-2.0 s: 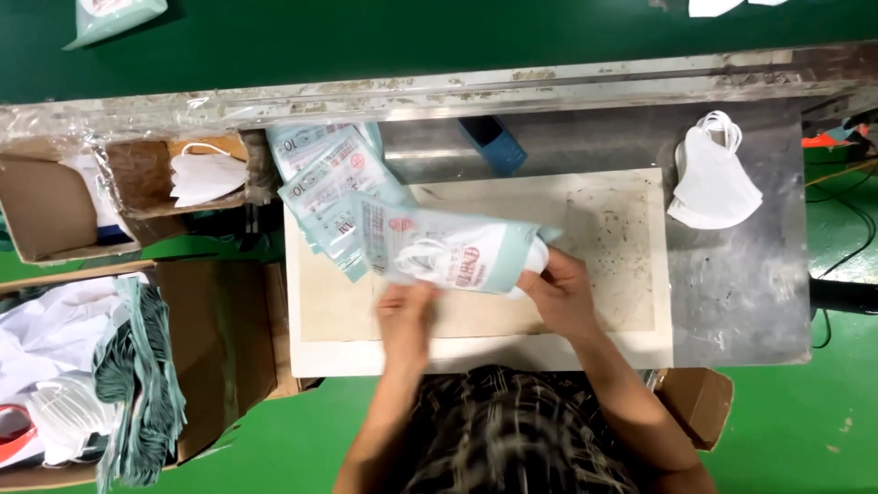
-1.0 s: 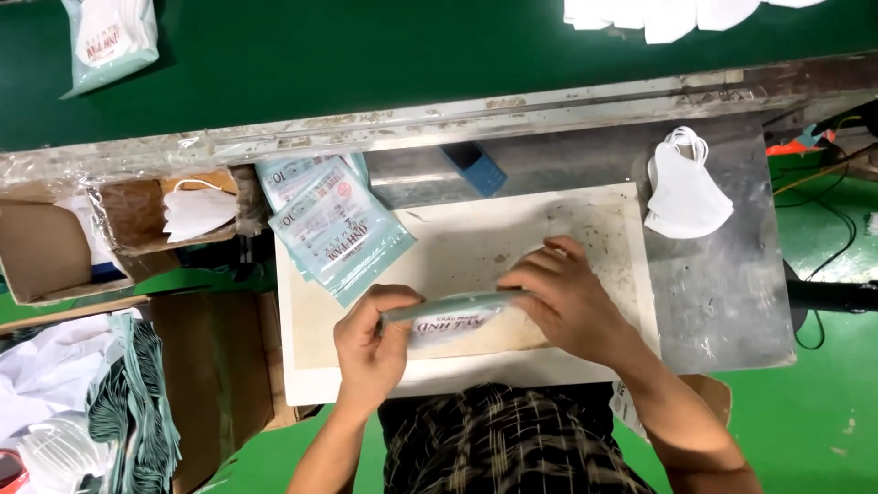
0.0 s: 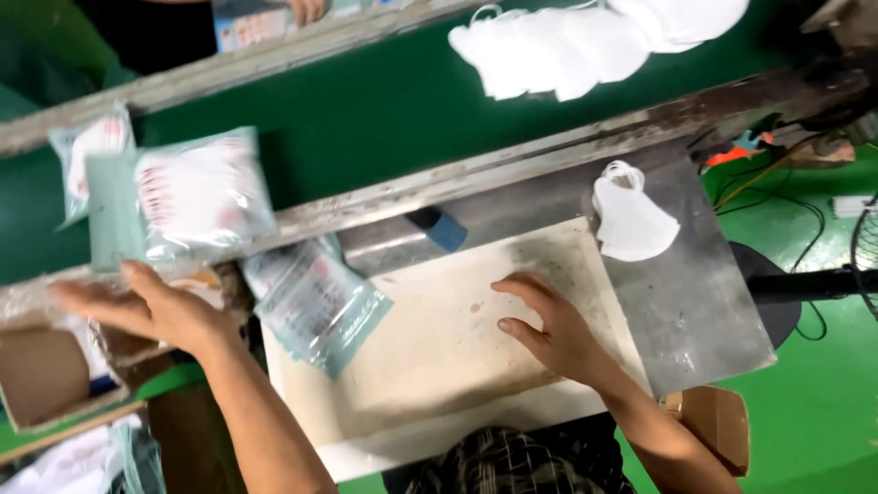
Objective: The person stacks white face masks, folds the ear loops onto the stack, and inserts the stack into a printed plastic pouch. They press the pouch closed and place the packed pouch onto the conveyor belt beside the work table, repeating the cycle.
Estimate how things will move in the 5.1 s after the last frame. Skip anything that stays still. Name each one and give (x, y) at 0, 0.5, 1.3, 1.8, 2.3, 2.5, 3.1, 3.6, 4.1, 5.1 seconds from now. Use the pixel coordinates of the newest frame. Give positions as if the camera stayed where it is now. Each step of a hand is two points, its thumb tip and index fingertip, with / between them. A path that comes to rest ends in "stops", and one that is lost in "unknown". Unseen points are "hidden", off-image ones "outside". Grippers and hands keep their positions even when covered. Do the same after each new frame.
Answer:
teal printed pouch of masks: (185, 199) (54, 214) stops
teal printed plastic pouch: (322, 305) (322, 305) (322, 305) (322, 305) (322, 305) (322, 305) (322, 305) (304, 306) (375, 351) (374, 373)
stack of white face masks: (549, 52) (549, 52) (463, 317) (472, 314) (433, 488) (455, 370) (435, 330) (404, 346) (442, 361) (426, 339)
left hand: (138, 267)/(95, 263) (330, 92)/(264, 79) (455, 347)/(423, 270) (472, 348)/(441, 295) (434, 408)/(432, 378) (435, 378)/(432, 358) (420, 346)/(401, 329) (343, 353)/(344, 354) (422, 377)/(420, 368) (461, 423)/(469, 415)
right hand: (501, 322)/(498, 284) (500, 160)/(499, 125) (494, 327)/(477, 277) (471, 325)/(482, 258) (497, 303)/(483, 281) (463, 349)/(456, 311) (458, 326)/(451, 316) (408, 326)/(403, 321) (434, 333)/(428, 325) (444, 342)/(442, 332)

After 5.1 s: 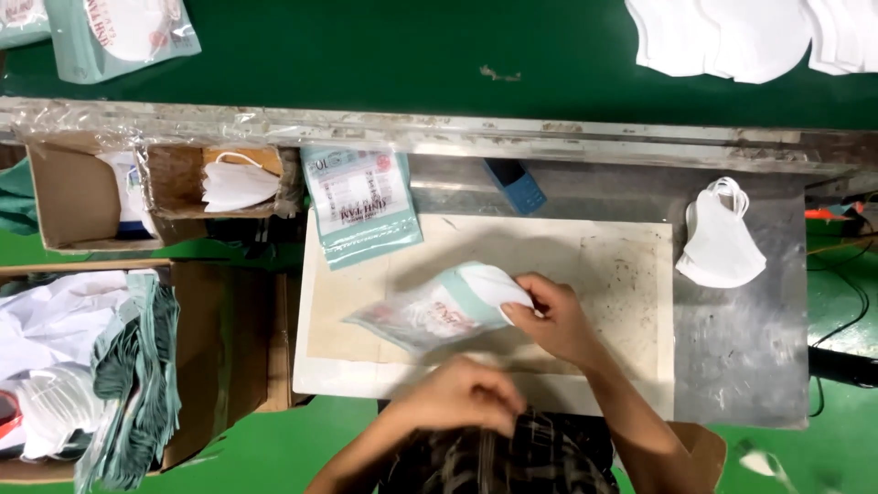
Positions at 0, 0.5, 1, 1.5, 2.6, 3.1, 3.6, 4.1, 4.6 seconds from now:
teal printed plastic pouch: (432, 313) (471, 342) (470, 319) (500, 317) (383, 65) stops
stack of white face masks: (480, 295) (465, 358) hidden hidden hidden hidden hidden hidden hidden
stack of white face masks: hidden hidden hidden (691, 24) (674, 41) (592, 276) (516, 284) (461, 399) (494, 329)
left hand: (504, 388)/(511, 382) (469, 341)/(471, 326) (445, 311)/(446, 299) (469, 302)/(472, 292) (630, 39)/(587, 27) (531, 315)/(551, 232) (511, 316)/(485, 259) (472, 330)/(470, 296) (478, 344)/(481, 320)
right hand: (504, 304)/(503, 293) (498, 348)/(482, 346) (502, 312)/(503, 290) (512, 300)/(514, 298) (672, 103)/(680, 78) (561, 271)/(586, 208) (502, 311)/(535, 234) (589, 274)/(580, 223) (556, 261)/(516, 244)

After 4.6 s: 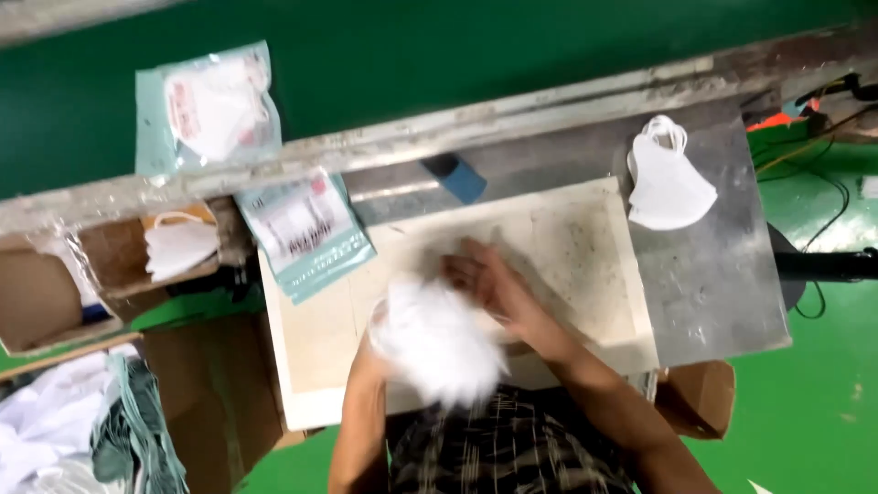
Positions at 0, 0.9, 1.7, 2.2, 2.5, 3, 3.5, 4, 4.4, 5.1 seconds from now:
teal printed plastic pouch: (305, 233) (305, 233) (291, 246) (357, 251) (402, 239) (313, 280) (405, 311) (415, 323) (406, 336) (411, 333)
stack of white face masks: (436, 340) (430, 306) (407, 297) (433, 322) (453, 309) (416, 275) (436, 301) hidden hidden hidden
left hand: (439, 355)/(438, 331) (440, 311)/(409, 286) (311, 287)/(311, 278) (390, 313)/(385, 314) (406, 323)/(378, 309) (400, 304)/(392, 279) (440, 358)/(420, 309) (389, 314)/(386, 298) (394, 322)/(389, 309) (413, 309)/(420, 286)
right hand: (503, 255)/(468, 245) (449, 323)/(443, 270) (422, 280)/(418, 276) (438, 293)/(439, 281) (462, 280)/(458, 274) (443, 304)/(440, 267) (466, 306)/(456, 299) (477, 292)/(479, 286) (477, 298)/(477, 286) (472, 300)/(467, 288)

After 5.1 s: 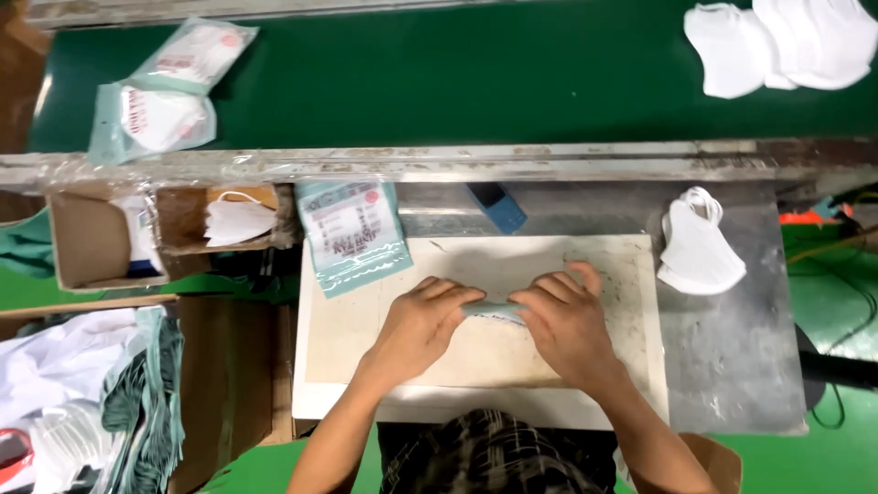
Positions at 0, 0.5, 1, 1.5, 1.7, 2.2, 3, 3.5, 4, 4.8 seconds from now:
teal printed plastic pouch: (491, 313) (282, 96) (215, 47) stops
stack of white face masks: (782, 45) (782, 45) (782, 45) (782, 45) (782, 45) outside (523, 304) (492, 365) (488, 267) (488, 304)
left hand: (463, 307)/(473, 286) (333, 215)/(344, 202) (598, 363)/(582, 357) (510, 171)/(499, 163) (510, 68)/(465, 49) (643, 64)/(622, 27) (512, 340)/(495, 282) (472, 355)/(469, 325) (453, 310)/(443, 287) (466, 324)/(461, 305)
right hand: (518, 311)/(516, 298) (526, 276)/(532, 254) (518, 286)/(521, 276) (636, 228)/(647, 210) (751, 131)/(772, 106) (668, 118)/(678, 86) (511, 322)/(538, 252) (576, 297)/(572, 252) (537, 289)/(498, 293) (527, 298)/(525, 250)

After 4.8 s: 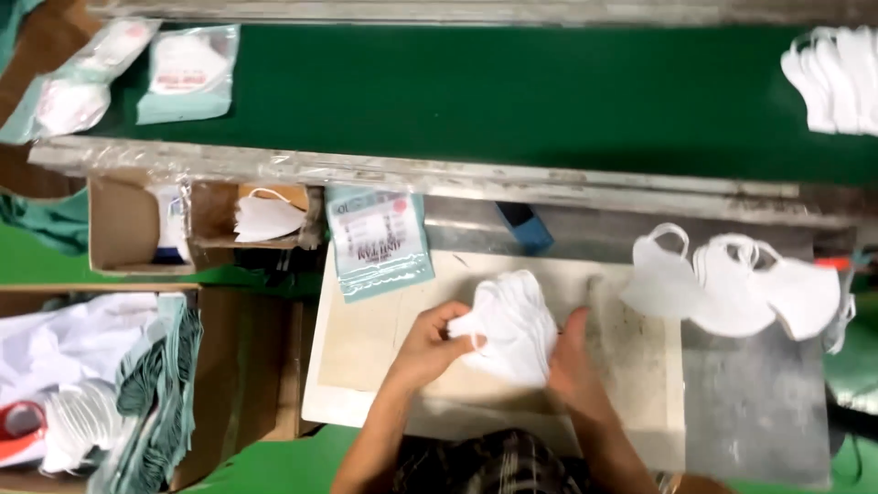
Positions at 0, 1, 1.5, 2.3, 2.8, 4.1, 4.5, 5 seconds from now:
teal printed plastic pouch: (380, 242) (380, 242) (380, 242) (380, 242) (380, 242) (380, 242) (375, 254) (394, 283)
stack of white face masks: (510, 329) (479, 325) (462, 302) (468, 298) (474, 298) (483, 324) (444, 324) (412, 363)
left hand: (480, 342)/(476, 323) (418, 315)/(427, 293) (430, 316)/(451, 303) (458, 312)/(477, 301) (459, 304)/(478, 297) (469, 337)/(464, 313) (377, 317)/(376, 292) (420, 340)/(414, 334)
right hand: (543, 321)/(544, 271) (787, 344)/(814, 319) (582, 331)/(613, 281) (484, 332)/(495, 296) (508, 317)/(502, 296) (509, 335)/(505, 315) (492, 334)/(491, 323) (477, 322)/(464, 316)

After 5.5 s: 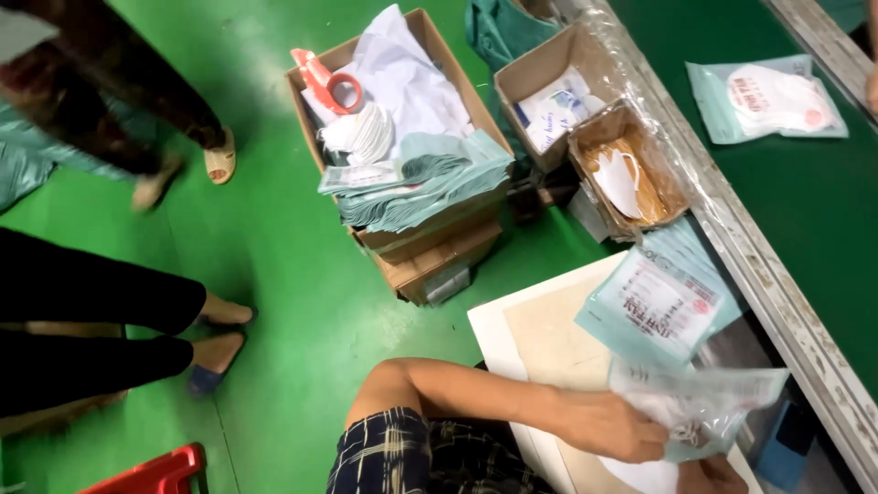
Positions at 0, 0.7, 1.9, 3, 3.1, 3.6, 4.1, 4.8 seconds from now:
teal printed plastic pouch: (693, 405) (715, 358) outside (850, 203) outside outside stops
stack of white face masks: (669, 432) (710, 439) outside hidden hidden hidden hidden hidden
left hand: (634, 437)/(640, 431) (652, 408)/(657, 403) (704, 449)/(713, 442) (711, 158)/(743, 176) (712, 174)/(749, 200) (828, 355)/(845, 364) outside outside

